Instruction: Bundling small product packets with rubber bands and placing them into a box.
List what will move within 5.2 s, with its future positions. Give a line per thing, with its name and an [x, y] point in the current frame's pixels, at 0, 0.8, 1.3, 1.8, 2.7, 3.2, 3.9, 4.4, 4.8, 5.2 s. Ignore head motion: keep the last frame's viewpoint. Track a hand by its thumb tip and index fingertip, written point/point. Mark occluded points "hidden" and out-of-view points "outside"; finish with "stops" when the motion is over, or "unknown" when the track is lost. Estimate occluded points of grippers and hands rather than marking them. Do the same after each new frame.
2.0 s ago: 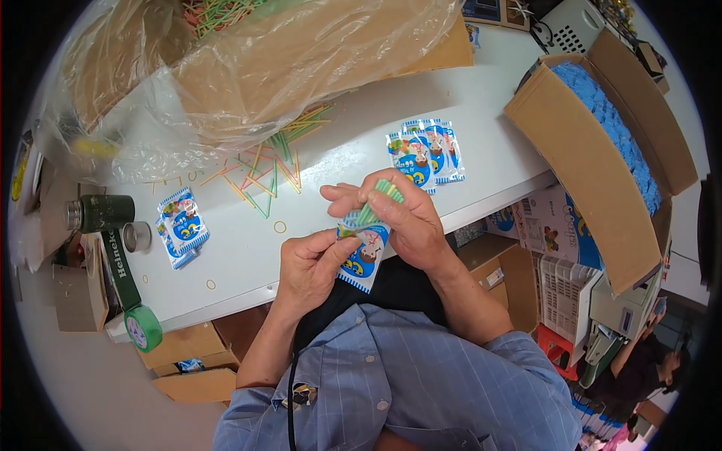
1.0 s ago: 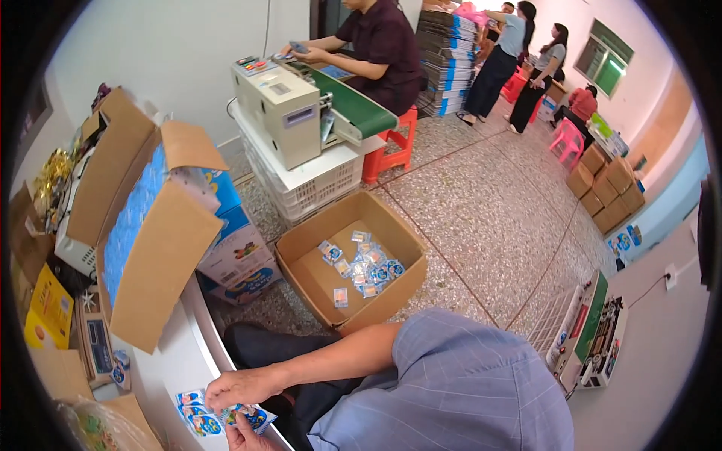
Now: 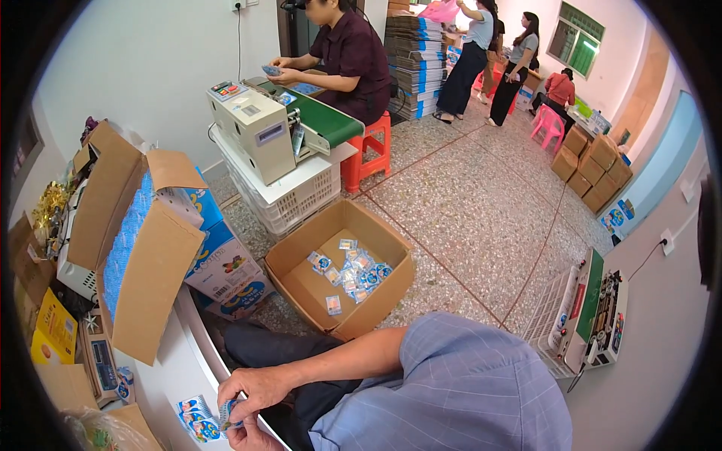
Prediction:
blue and white candy packet: [231, 414] [229, 410] [227, 412] [220, 333] [244, 337] [233, 349] [238, 381] [243, 393] [245, 410] [221, 401]
left hand: [241, 410]/[233, 402] [241, 408]/[232, 399] [239, 411]/[232, 404] [223, 394]/[220, 386] [520, 375]/[533, 346] [396, 395]/[385, 353] [231, 385]/[217, 376] [233, 394]/[233, 390] [235, 410]/[234, 407] [234, 437]/[225, 438]
right hand: [237, 420]/[230, 414] [242, 418]/[231, 410] [240, 421]/[235, 412] [214, 342]/[204, 336] [239, 339]/[233, 335] [236, 351]/[226, 348] [235, 388]/[230, 388] [249, 400]/[240, 399] [248, 408]/[241, 402] [223, 404]/[218, 401]

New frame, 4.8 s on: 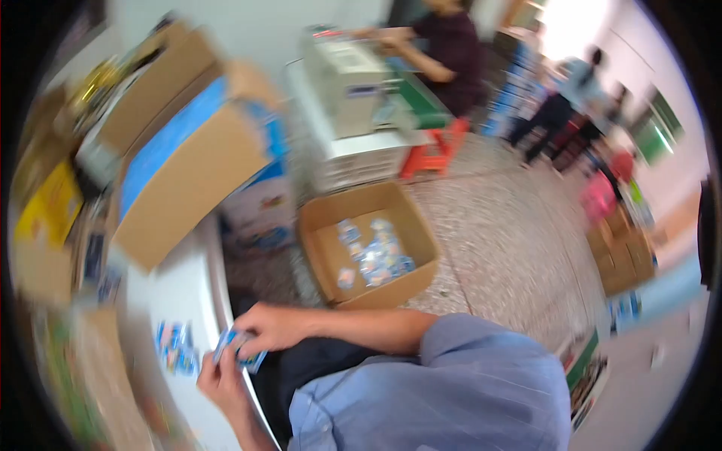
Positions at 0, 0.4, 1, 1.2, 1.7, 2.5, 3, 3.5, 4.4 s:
blue and white candy packet: [239, 350] [212, 330] [179, 352] [180, 348] [178, 354] stops
bunch of green candy sticks: hidden hidden hidden hidden hidden hidden hidden [52, 319] [193, 404]
left hand: [230, 346]/[230, 343] [212, 371]/[202, 368] [205, 362]/[195, 361] [204, 357]/[196, 357] [208, 359]/[200, 360] [204, 359]/[199, 360] [205, 359]/[200, 359] [199, 362]/[193, 362] [216, 393]/[169, 402]
right hand: [247, 350]/[240, 340] [217, 334]/[212, 327] [171, 316]/[175, 296] [177, 328]/[181, 313] [77, 326]/[78, 324] [63, 300]/[59, 300] [59, 300]/[55, 300] [55, 319]/[57, 319] [189, 411]/[195, 417]

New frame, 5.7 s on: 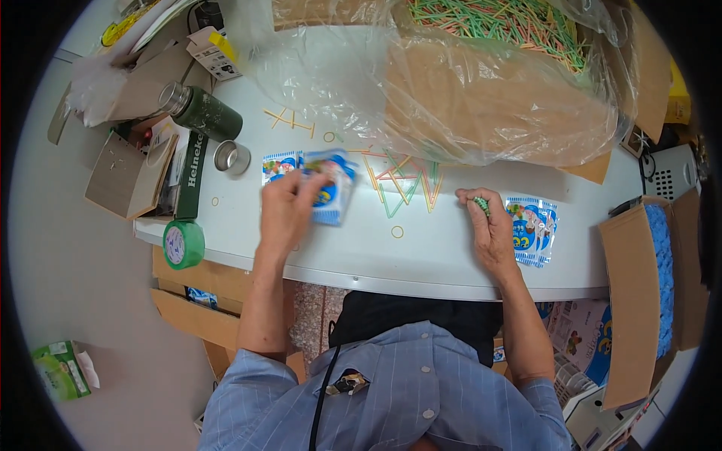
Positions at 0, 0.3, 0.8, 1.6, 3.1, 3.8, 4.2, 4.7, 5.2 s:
blue and white candy packet: hidden [320, 189] [309, 174] [440, 259] [506, 240] [516, 233] stops
blue and white candy packet: hidden hidden hidden [366, 192] [366, 192] [350, 181] [338, 173] [324, 173] [324, 168]
small stack of empty blue packets: [329, 186] [339, 194] [351, 194] stops
bunch of green candy sticks: [482, 205] [478, 206] [481, 203] [508, 213] hidden hidden hidden hidden hidden
left hand: [320, 176]/[316, 188] [333, 182]/[322, 187] [312, 173]/[309, 163] [441, 255]/[442, 260] [366, 200]/[339, 179] [325, 186]/[315, 189] [312, 190]/[309, 189] [295, 192]/[292, 189] [296, 187]/[298, 178]
right hand: [472, 203]/[467, 197] [470, 204]/[466, 197] [473, 202]/[469, 196] [516, 204]/[513, 188] [513, 223]/[511, 216] [592, 61]/[587, 53] [575, 14]/outside [561, 20]/[554, 2] [579, 36]/[573, 38]

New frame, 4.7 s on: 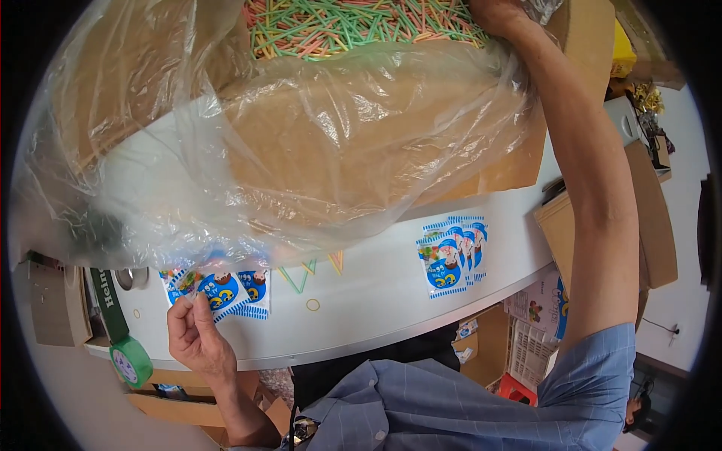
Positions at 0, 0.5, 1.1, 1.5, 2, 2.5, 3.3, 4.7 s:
blue and white candy packet: [214, 288] [207, 297] [402, 281] [274, 275] [323, 290] [363, 317] [364, 317] [430, 263]
bunch of green candy sticks: hidden [497, 27] [386, 332] [391, 262] [402, 254] [428, 289] hidden hidden
left hand: [198, 299]/[195, 295] [196, 305]/[194, 291] [380, 275]/[384, 264] [252, 274]/[261, 255] [311, 283]/[315, 281] [354, 316]/[356, 306] [362, 311]/[360, 291] [354, 320]/[344, 297]
right hand: outside [503, 14]/[492, 16] [382, 303]/[352, 303] [380, 272]/[371, 265] [396, 250]/[384, 246] [440, 273]/[421, 271] [381, 314]/[362, 266] [489, 229]/[499, 220]

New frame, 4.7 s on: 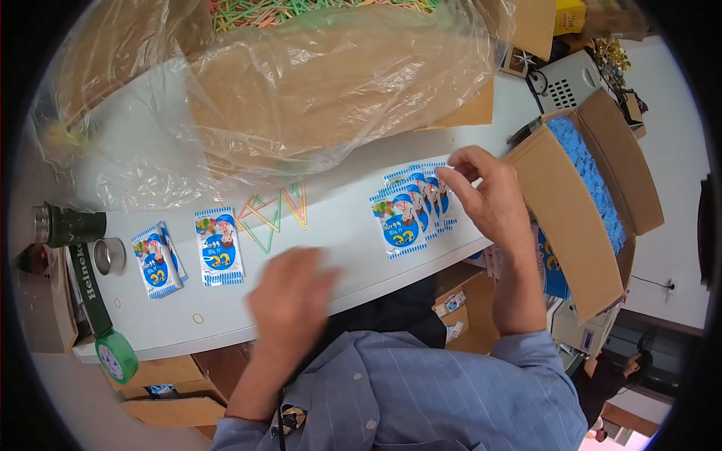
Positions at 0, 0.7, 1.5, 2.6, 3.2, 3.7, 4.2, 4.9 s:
bunch of yellow candy sticks: hidden hidden hidden hidden hidden outside [357, 228] [353, 216]
left hand: [322, 275]/[308, 250] [387, 258]/[378, 216] [208, 272]/[199, 267] [198, 267]/[193, 269] [196, 272]/[193, 267] [200, 268]/[190, 259] [400, 286]/[327, 165] [231, 259]/[192, 247]
right hand: [448, 168]/[458, 161] [477, 118]/[473, 102] outside outside outside outside [351, 229]/[334, 243] [343, 223]/[332, 215]

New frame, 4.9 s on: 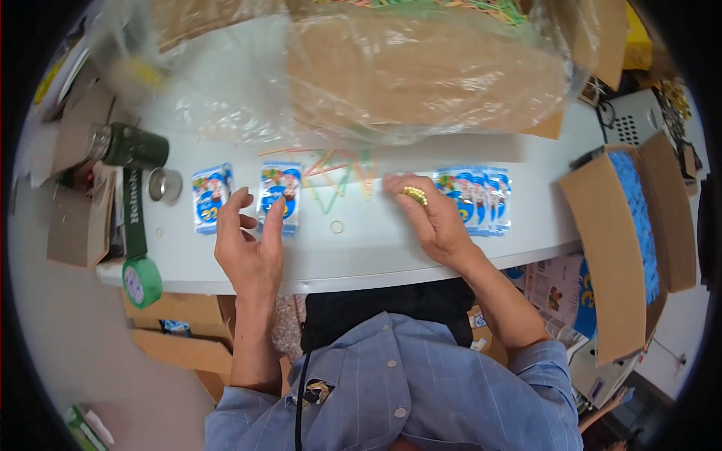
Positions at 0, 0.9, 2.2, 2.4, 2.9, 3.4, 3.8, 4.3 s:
blue and white candy packet: [280, 196] [248, 180] [391, 251] [397, 248] [406, 240] [440, 216] stops
bunch of yellow candy sticks: [414, 196] [409, 195] [431, 209] [427, 214] hidden hidden hidden hidden
left hand: [288, 211]/[251, 191] [244, 196]/[237, 186] [387, 245]/[392, 237] [392, 243]/[396, 224] [366, 234]/[362, 230] [289, 200]/[255, 184] [384, 235]/[381, 218] [376, 231]/[371, 221]
right hand: [403, 201]/[395, 191] [402, 196]/[392, 190] [429, 207]/[406, 209] [432, 189]/[404, 197] [411, 236]/[410, 215] [449, 188]/[460, 166] [535, 32]/[528, 25] [511, 18]/[514, 9]

